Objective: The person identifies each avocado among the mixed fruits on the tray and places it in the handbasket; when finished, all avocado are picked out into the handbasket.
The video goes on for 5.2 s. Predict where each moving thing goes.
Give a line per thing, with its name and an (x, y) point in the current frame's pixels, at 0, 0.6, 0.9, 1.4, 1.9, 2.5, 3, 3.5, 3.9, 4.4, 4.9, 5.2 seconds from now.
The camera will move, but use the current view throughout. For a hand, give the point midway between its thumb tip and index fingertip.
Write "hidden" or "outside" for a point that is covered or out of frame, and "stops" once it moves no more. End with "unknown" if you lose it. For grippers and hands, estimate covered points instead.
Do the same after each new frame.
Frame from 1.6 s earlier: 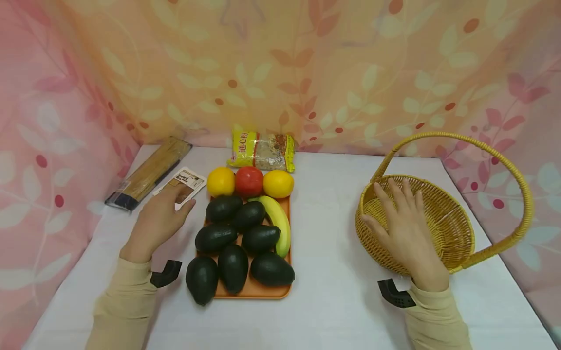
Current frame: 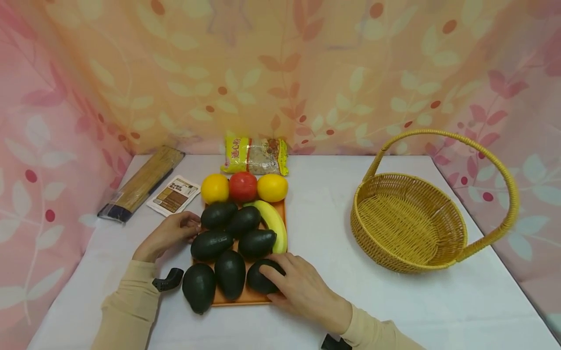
dark green avocado: (266, 276) (295, 237) (337, 197) (396, 178) (386, 183) (388, 191) (386, 194) stops
right hand: (262, 284) (293, 244) (339, 200) (397, 176) (388, 183) (389, 191) (390, 190) (384, 185) (314, 203) (237, 272) (227, 289) (229, 283)

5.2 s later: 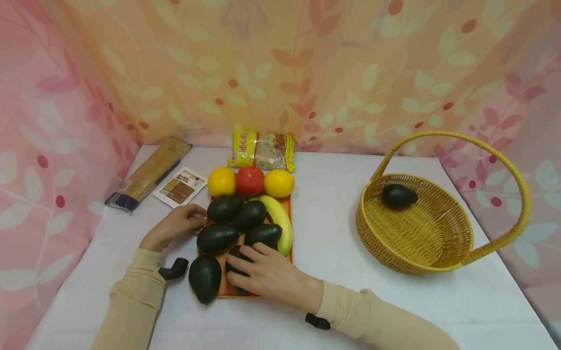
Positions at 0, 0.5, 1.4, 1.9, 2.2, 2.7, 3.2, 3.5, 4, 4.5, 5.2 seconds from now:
dark green avocado: (239, 268) (240, 267) (319, 194) (396, 186) (402, 197) (413, 203) (417, 208) (417, 204) (416, 204) (414, 210) (414, 210)
right hand: (234, 277) (231, 278) (315, 200) (393, 186) (407, 196) (421, 207) (422, 205) (419, 201) (417, 198) (356, 192) (219, 278)

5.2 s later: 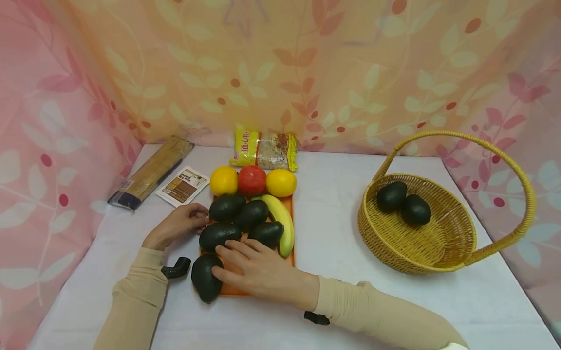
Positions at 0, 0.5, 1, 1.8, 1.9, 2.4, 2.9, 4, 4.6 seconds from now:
dark green avocado: (207, 277) (207, 278) (219, 275) (222, 277) (223, 272) (292, 205) (384, 191) (380, 212) (382, 213)
right hand: (222, 277) (209, 292) (215, 290) (216, 281) (219, 273) (288, 212) (381, 189) (382, 214) (380, 208)

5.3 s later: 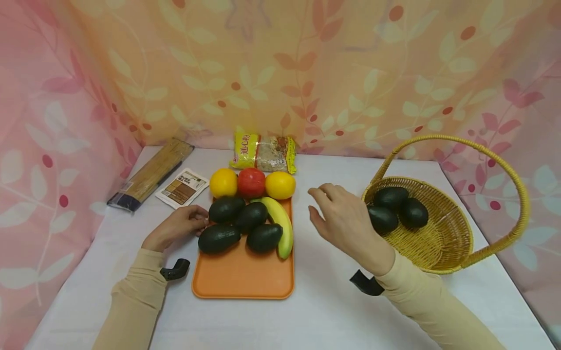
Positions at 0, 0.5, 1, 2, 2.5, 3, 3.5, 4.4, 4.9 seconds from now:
dark green avocado: (265, 238) (261, 239) (261, 238) (371, 179) (418, 190) (430, 201) (423, 206) stops
right hand: (310, 200) (254, 243) (252, 243) (367, 178) (418, 193) (431, 195) (425, 205) (393, 183) (278, 201)

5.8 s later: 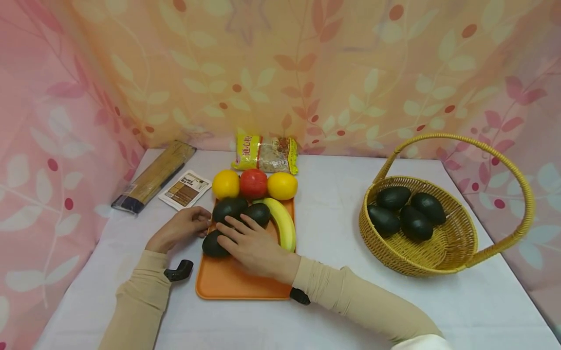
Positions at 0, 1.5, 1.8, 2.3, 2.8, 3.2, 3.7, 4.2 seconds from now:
dark green avocado: (219, 243) (219, 252) (223, 257) (246, 236) (389, 194) (447, 209) (441, 234) (440, 236)
right hand: (223, 249) (221, 267) (218, 268) (242, 242) (380, 190) (439, 209) (439, 229) (436, 232)

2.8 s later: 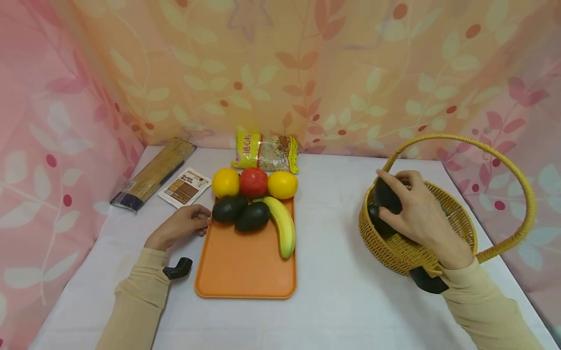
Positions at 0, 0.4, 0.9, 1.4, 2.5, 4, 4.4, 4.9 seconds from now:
dark green avocado: (390, 194) (448, 210) (442, 235) stops
dark green avocado: (252, 217) (252, 217) (252, 217) (252, 217) (252, 217) (254, 222) (304, 199) (406, 199)
dark green avocado: (229, 209) (229, 209) (229, 209) (229, 209) (229, 209) (234, 215) (248, 234) (248, 234)
right hand: (381, 190) (439, 209) (439, 230) (437, 233) (266, 212) (253, 224) (301, 203) (403, 196)

